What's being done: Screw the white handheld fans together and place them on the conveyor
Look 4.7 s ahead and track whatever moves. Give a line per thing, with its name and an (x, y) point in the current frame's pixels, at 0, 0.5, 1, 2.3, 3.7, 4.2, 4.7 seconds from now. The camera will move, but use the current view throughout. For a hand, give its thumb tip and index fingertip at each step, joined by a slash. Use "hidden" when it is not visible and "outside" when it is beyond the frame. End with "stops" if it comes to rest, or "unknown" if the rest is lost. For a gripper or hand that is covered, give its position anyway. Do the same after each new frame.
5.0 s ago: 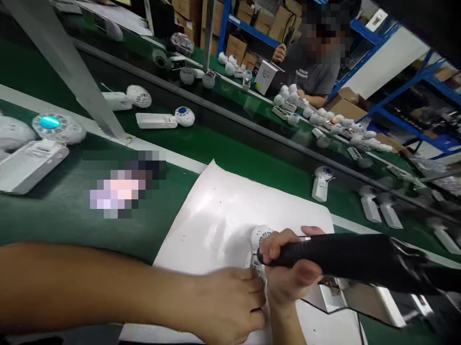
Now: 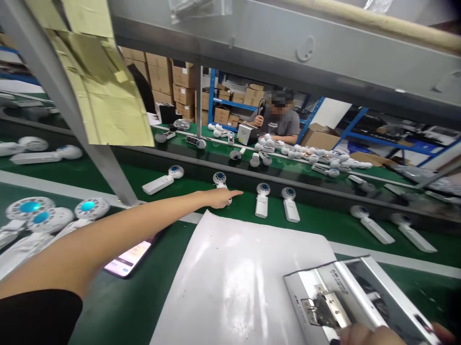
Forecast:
black electric screwdriver: hidden outside (314, 317) (370, 321) hidden outside hidden
white handheld fan: (220, 188) (247, 214) (251, 303) (252, 306) (250, 323) (251, 310) (249, 310)
white handheld fan: (262, 199) (264, 216) (273, 317) (274, 326) stops
left hand: (232, 208)/(234, 202) (266, 236)/(262, 234) outside outside (389, 333)/(373, 318) outside outside

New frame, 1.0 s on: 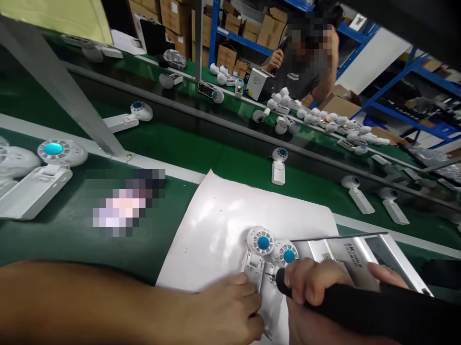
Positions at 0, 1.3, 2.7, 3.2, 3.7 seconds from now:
black electric screwdriver: (364, 309) (418, 310) hidden outside hidden
white handheld fan: (255, 264) (254, 264) (256, 283) (257, 272) (254, 271)
white handheld fan: (278, 278) (280, 287) stops
left hand: (259, 336)/(249, 329) (252, 331)/(248, 329) (419, 314)/(394, 293) outside/(267, 314) outside/(256, 330)
right hand: outside/(364, 260) outside/(456, 289) unknown

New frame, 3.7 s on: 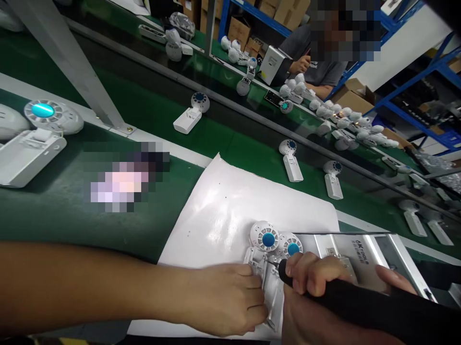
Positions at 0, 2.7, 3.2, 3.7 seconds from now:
white handheld fan: (259, 259) (159, 76) stops
white handheld fan: (290, 160) (257, 145) (253, 161) (240, 252)
white handheld fan: (333, 179) (333, 179) (276, 170) (263, 263)
left hand: (260, 329)/(255, 313) (266, 171)/(269, 164) (274, 182)/(268, 183) (244, 310)/(237, 304)

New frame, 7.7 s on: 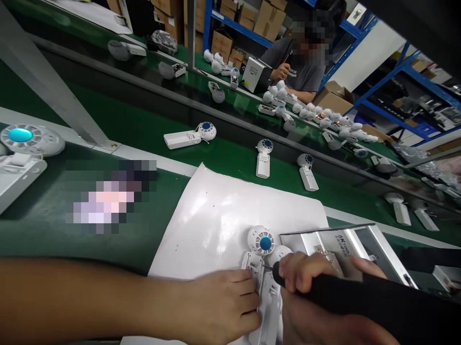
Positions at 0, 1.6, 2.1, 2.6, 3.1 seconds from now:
black electric screwdriver: (360, 302) outside (351, 297) (321, 256) (410, 306)
white handheld fan: (255, 264) (255, 274) (253, 267) stops
left hand: (247, 332)/(246, 321) (236, 274)/(256, 268) (245, 338)/(245, 328) (246, 340)/(244, 329) outside/(243, 328)
right hand: outside/(361, 261) outside/(454, 317) outside/(373, 261) (313, 285)/(289, 238) outside/(405, 265)

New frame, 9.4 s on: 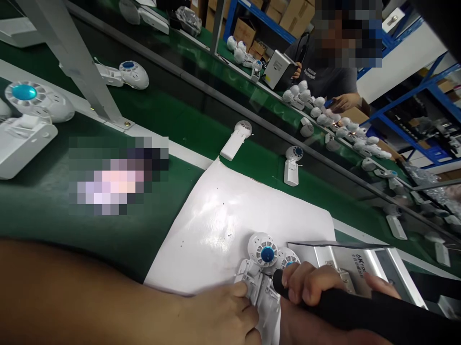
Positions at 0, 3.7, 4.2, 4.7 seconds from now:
white handheld fan: (254, 273) (249, 253) (241, 267) (246, 269)
left hand: outside/(247, 337) (235, 304)/(259, 311) (239, 340)/(241, 340) outside/(242, 341)

